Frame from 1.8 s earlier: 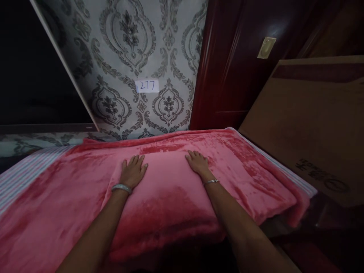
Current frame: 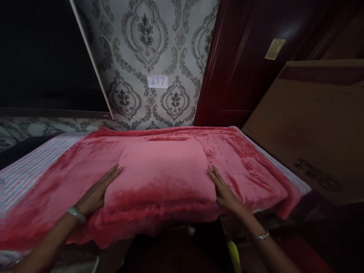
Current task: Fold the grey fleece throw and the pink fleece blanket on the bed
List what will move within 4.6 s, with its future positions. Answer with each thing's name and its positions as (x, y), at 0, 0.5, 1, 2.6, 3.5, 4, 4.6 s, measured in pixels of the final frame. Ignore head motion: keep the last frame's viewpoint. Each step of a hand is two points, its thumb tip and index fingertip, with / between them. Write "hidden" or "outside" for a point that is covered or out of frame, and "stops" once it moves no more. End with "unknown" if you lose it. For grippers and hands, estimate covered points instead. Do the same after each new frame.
folded pink fleece blanket: (163, 171) (165, 151) (163, 167) stops
left hand: (113, 192)/(119, 169) (117, 146)/(117, 148) (133, 134)/(130, 141) (126, 164)/(122, 166) (124, 171)/(121, 166) (129, 178)/(127, 166) (122, 172)/(119, 168)
right hand: (216, 194)/(207, 172) (214, 150)/(205, 147) unknown

